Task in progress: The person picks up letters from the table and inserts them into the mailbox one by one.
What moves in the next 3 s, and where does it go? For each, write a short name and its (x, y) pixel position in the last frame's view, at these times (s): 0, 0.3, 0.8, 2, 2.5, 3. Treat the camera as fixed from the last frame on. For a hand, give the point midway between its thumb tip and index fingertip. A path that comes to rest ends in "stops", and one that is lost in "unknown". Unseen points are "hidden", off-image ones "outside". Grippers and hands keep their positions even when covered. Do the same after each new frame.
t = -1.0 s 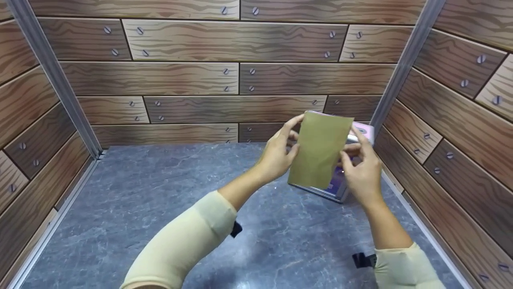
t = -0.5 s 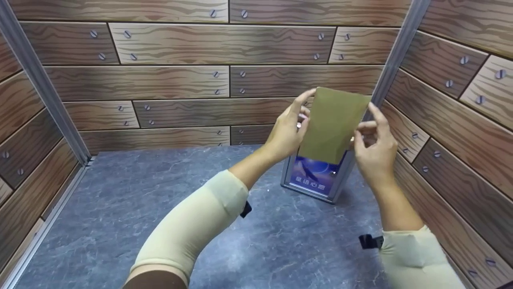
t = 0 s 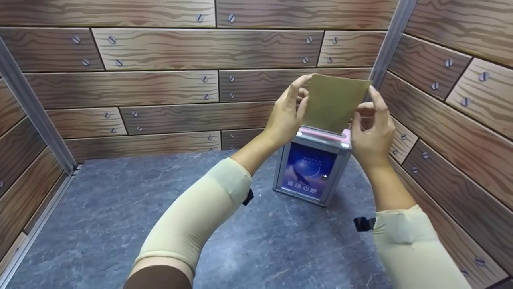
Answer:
brown paper envelope: (332, 108) (330, 113) (323, 117) (322, 122) (319, 127) hidden
left hand: (314, 94) (313, 96) (309, 103) (312, 116) (308, 127) (304, 127)
right hand: (367, 107) (362, 108) (352, 119) (346, 123) (342, 132) (342, 133)

